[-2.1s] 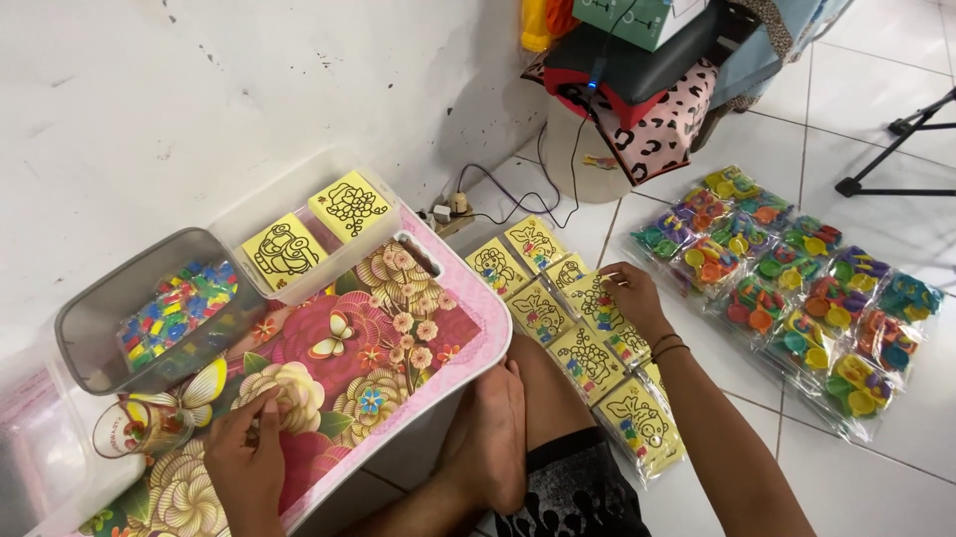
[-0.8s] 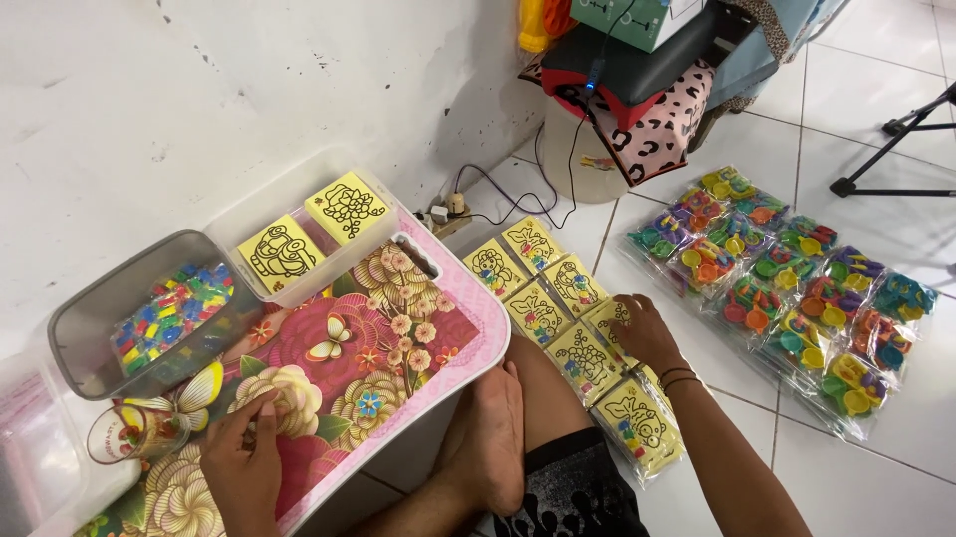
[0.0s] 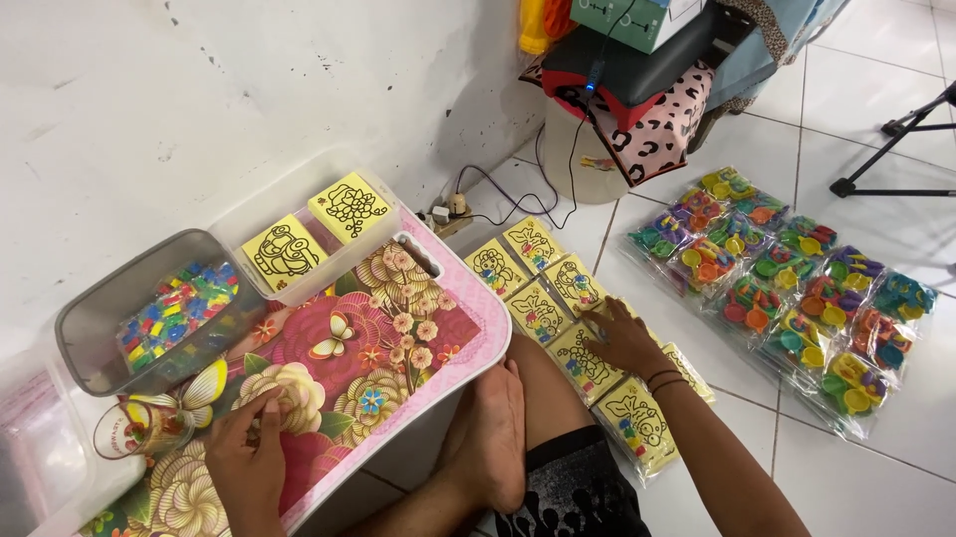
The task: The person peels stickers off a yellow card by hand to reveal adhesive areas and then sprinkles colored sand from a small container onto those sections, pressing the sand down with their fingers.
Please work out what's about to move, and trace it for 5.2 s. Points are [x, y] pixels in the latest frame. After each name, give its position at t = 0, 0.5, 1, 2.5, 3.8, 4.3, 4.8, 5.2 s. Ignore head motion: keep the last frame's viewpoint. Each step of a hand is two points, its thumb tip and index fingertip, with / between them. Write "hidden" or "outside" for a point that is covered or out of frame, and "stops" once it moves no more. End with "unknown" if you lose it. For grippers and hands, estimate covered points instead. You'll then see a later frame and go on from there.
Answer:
left hand: [276, 411]/[276, 393] [278, 408]/[277, 392] [275, 409]/[275, 392] [278, 410]/[278, 394] [192, 439]/[204, 414] [36, 457]/[35, 454] [134, 449]/[81, 464] [136, 450]/[102, 452]
right hand: [585, 344]/[583, 313] [587, 343]/[582, 311] [581, 352]/[599, 317] [495, 294]/[494, 262] [296, 358]/[296, 354] [299, 355]/[302, 357] [310, 346]/[311, 346] [309, 344]/[309, 343]

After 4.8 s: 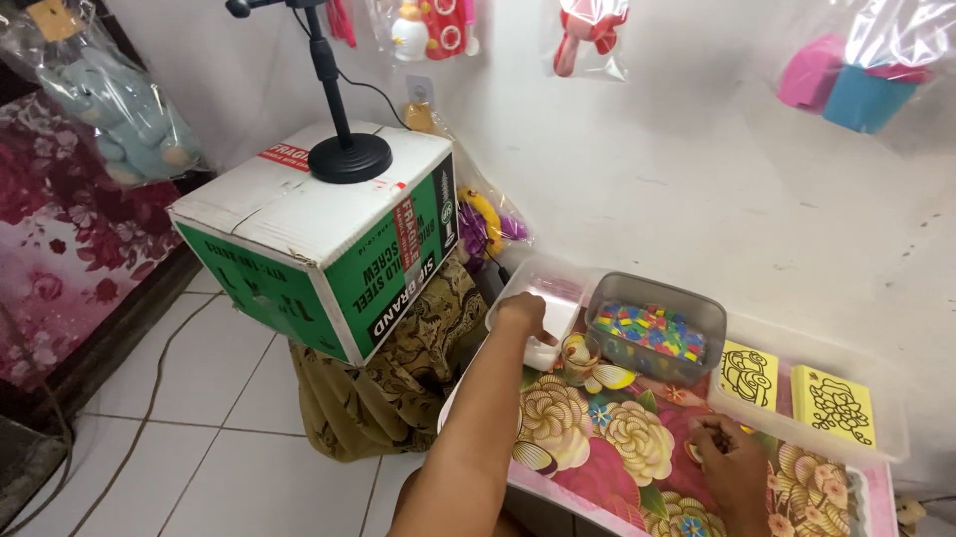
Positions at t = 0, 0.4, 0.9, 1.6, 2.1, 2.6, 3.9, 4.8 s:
clear plastic sleeve: hidden hidden [570, 289] [687, 412] [694, 418] stops
left hand: [551, 348]/[528, 326] [544, 347]/[532, 329] [578, 289]/[565, 281] [657, 452]/[673, 445] [663, 423]/[674, 402] [665, 414]/[665, 390] [662, 404]/[657, 421] [657, 398]/[653, 419]
right hand: [695, 428]/[691, 428] [696, 427]/[693, 425] [701, 425]/[696, 423] [711, 423]/[705, 414] [742, 419]/[736, 416] [744, 421]/[746, 417] [758, 421]/[722, 405] [837, 391]/[840, 398]

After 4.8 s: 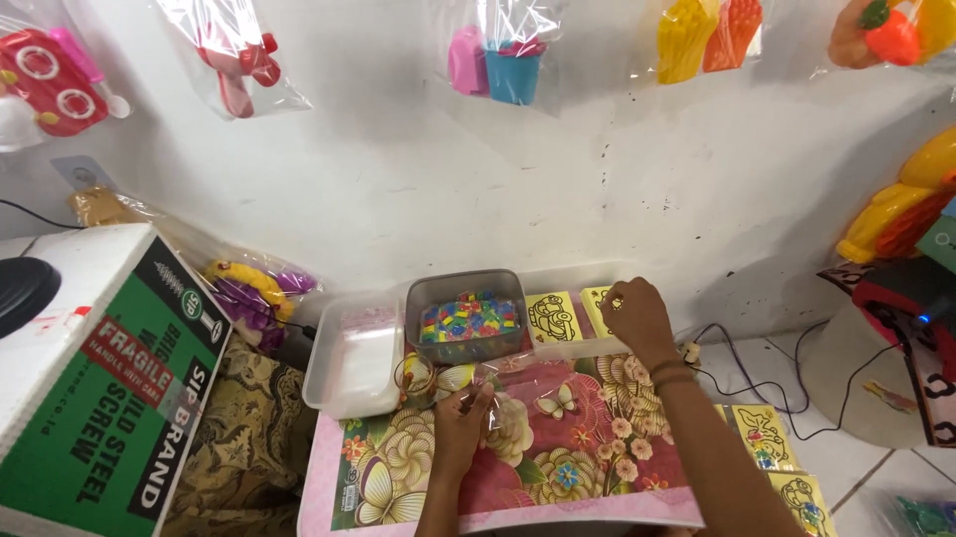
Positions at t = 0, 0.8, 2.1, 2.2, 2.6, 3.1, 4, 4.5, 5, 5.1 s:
clear plastic sleeve: [523, 382] [517, 374] [516, 378] [517, 380] [521, 382] [521, 389] [530, 402] [547, 400] stops
yellow card with flower basket drawing: [602, 309] [602, 309] [603, 293] [611, 287] [625, 353] [614, 366] [584, 389] [566, 395] [554, 395] [552, 396]
left hand: [489, 389]/[495, 409] [490, 387]/[495, 408] [488, 387]/[491, 414] [488, 388]/[490, 413] [488, 391]/[493, 410] [492, 394]/[495, 416] [519, 414]/[506, 442] [515, 411]/[519, 438] [520, 417]/[517, 438] [518, 417]/[517, 430]
right hand: [607, 304]/[611, 308] [596, 314]/[608, 291] [622, 290]/[611, 288] [632, 305]/[624, 293] [637, 380]/[639, 368] [609, 389]/[650, 360] [592, 398]/[616, 367] [598, 389]/[590, 385] [597, 393]/[593, 377] [595, 393]/[591, 375]

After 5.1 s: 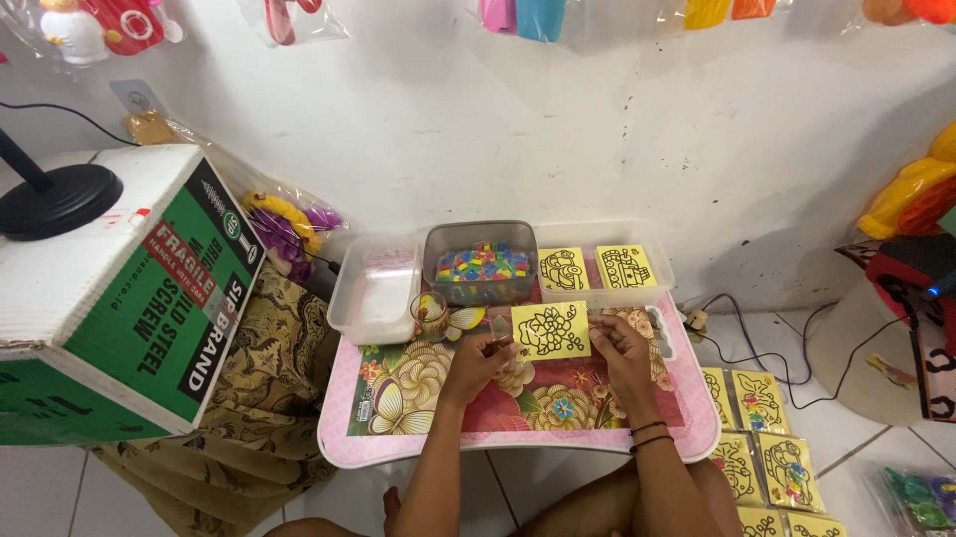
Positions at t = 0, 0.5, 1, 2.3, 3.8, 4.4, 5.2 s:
yellow card with flower basket drawing: [550, 330] [545, 332] [537, 339] [526, 338] [527, 343] [527, 341] [523, 336]
left hand: [517, 346]/[515, 359] [516, 344]/[513, 354] [516, 345]/[512, 332] [513, 341]/[510, 320] [512, 340]/[509, 322] [511, 338]/[506, 320] [506, 336]/[500, 319]
right hand: [591, 330]/[589, 315] [580, 337]/[586, 316] [577, 340]/[579, 325] [581, 339]/[575, 331] [571, 352]/[570, 327] [571, 350]/[572, 320] [585, 330]/[574, 332]

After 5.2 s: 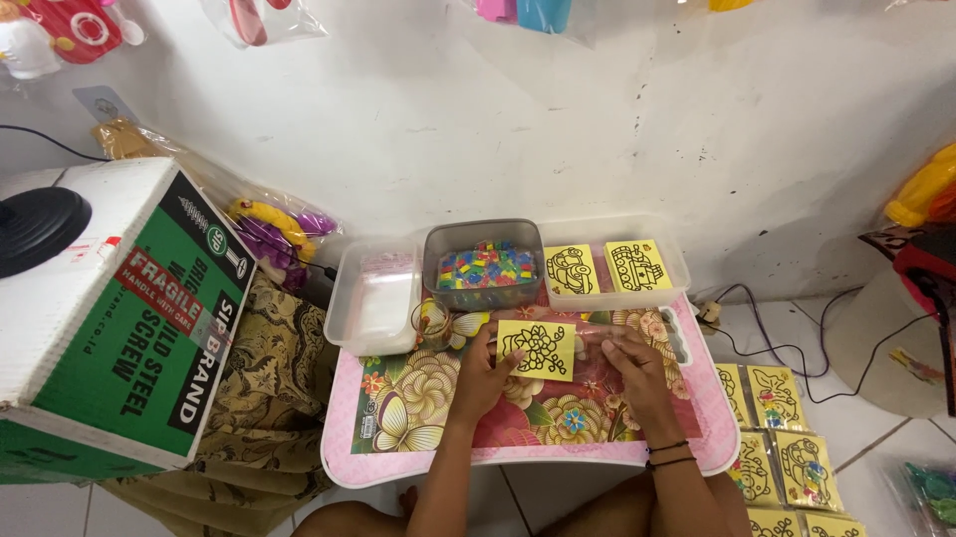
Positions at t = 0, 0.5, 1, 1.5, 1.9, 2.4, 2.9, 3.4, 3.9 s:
clear plastic sleeve: [553, 351] [555, 351] [517, 357] [514, 357] [511, 356] [512, 354] [510, 350] [509, 348] [532, 369]
yellow card with flower basket drawing: [536, 349] [538, 350] [496, 357] [494, 356] [495, 355] [496, 354] [491, 350] [489, 352] [514, 369]
strip of colored sand packets: hidden hidden hidden hidden hidden hidden [480, 257] [591, 331] [555, 357]
left hand: [518, 349]/[511, 329] [521, 354]/[509, 330] [479, 366]/[468, 337] [471, 356]/[467, 334] [469, 358]/[466, 335] [469, 355]/[465, 333] [463, 351]/[462, 329] [465, 358]/[462, 337] [488, 367]/[478, 341]
right hand: [603, 342]/[591, 344] [619, 336]/[605, 339] [601, 283]/[589, 288] [488, 258]/[484, 256] [478, 275]/[457, 254] [468, 271]/[464, 260] [486, 256]/[492, 251] [615, 326]/[612, 317] [581, 352]/[581, 343]

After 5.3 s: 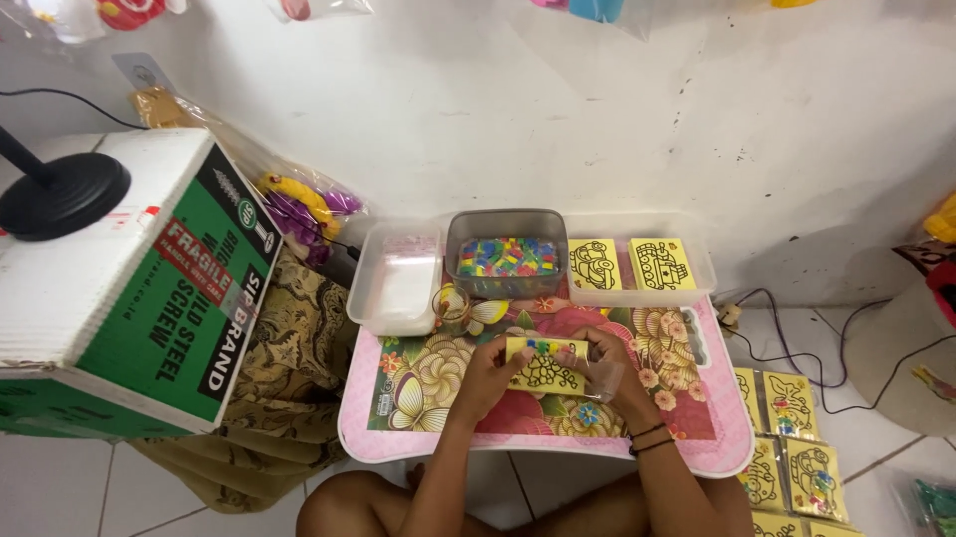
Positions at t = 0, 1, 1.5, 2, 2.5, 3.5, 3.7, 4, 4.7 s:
clear plastic sleeve: [562, 368] [557, 375] [560, 377] [563, 378] [564, 376] [562, 376] [561, 376] [558, 371] [542, 346]
yellow card with flower basket drawing: [545, 365] [541, 373] [544, 375] [546, 375] [547, 374] [544, 374] [543, 373] [540, 369] [526, 349]
strip of colored sand packets: [547, 349] [529, 350] [528, 353] [533, 351] [535, 348] [527, 348] [524, 345] [519, 343] [501, 330]
left hand: [526, 349]/[532, 352] [519, 355]/[527, 362] [524, 358]/[530, 365] [521, 359]/[530, 364] [521, 357]/[530, 364] [519, 355]/[531, 363] [517, 355]/[527, 362] [510, 352]/[521, 357] [498, 335]/[508, 345]
right hand: [556, 359]/[565, 350] [548, 357]/[554, 355] [549, 362]/[556, 356] [554, 357]/[559, 354] [552, 353]/[557, 354] [553, 351]/[561, 358] [558, 348]/[564, 358] [573, 336]/[575, 349] [593, 330]/[578, 348]

